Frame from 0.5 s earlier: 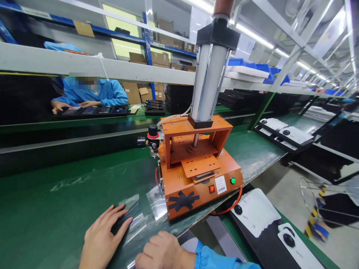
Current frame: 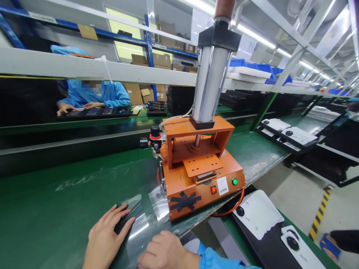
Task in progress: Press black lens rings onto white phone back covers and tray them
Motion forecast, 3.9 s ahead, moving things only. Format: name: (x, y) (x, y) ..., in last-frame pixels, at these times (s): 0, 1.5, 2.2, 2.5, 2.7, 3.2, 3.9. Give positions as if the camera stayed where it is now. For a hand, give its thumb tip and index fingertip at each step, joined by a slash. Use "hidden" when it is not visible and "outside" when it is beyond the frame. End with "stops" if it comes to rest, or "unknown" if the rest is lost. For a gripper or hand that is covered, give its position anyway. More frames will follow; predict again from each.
white phone back cover: hidden (219, 179) (251, 220) (249, 222) (247, 219) (236, 224) hidden
right hand: (141, 267)/(147, 265) (229, 181)/(230, 184) (256, 221)/(257, 223) (254, 224)/(255, 220) (254, 223)/(256, 218) (189, 244)/(185, 244) (128, 212)/(125, 214)

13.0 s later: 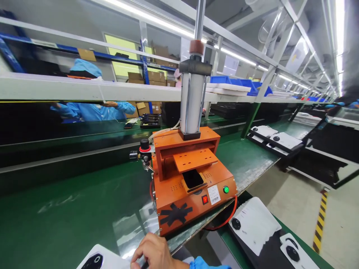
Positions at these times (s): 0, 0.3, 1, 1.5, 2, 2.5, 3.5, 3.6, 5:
white phone back cover: hidden outside outside outside outside outside outside (121, 229) hidden
right hand: outside/(133, 265) outside (78, 258)/(89, 257) (86, 256)/(94, 260) (95, 248)/(98, 254) (96, 248)/(97, 253) outside/(122, 266) (170, 240)/(152, 233) unknown

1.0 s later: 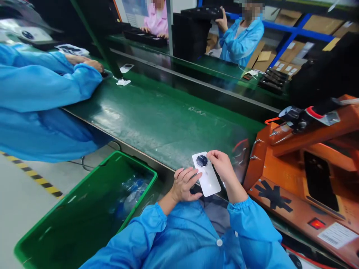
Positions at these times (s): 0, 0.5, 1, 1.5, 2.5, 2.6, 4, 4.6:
white phone back cover: (206, 173) (207, 173) (206, 173) (206, 173) (270, 196) (316, 195) hidden hidden
left hand: (202, 195)/(201, 174) (202, 194)/(201, 174) (202, 193)/(201, 174) (202, 192)/(201, 174) (194, 187)/(196, 174) (195, 188)/(198, 175) (195, 188)/(197, 175) (214, 193)/(216, 180)
right hand: (208, 155)/(207, 159) (206, 156)/(205, 161) (208, 156)/(207, 160) (208, 157)/(207, 160) (252, 217)/(252, 199) (285, 226)/(292, 210) unknown

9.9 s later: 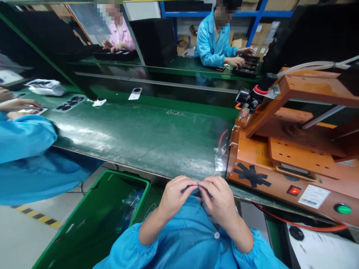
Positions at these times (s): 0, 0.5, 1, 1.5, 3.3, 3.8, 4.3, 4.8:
white phone back cover: (135, 94) (135, 94) (135, 94) (135, 94) (159, 94) (178, 99) (185, 159) (181, 171)
clear plastic film sheet: (198, 187) (192, 191) (118, 193) hidden hidden hidden hidden hidden
left hand: (196, 186)/(199, 186) (189, 184)/(190, 184) (99, 193)/(100, 194) (113, 189)/(102, 188) (164, 100)/(159, 97) (171, 107)/(169, 100) (188, 186)/(185, 167) (190, 194)/(186, 170)
right hand: (203, 188)/(199, 184) (200, 193)/(194, 192) (200, 164)/(201, 168) (205, 159)/(205, 163) unknown

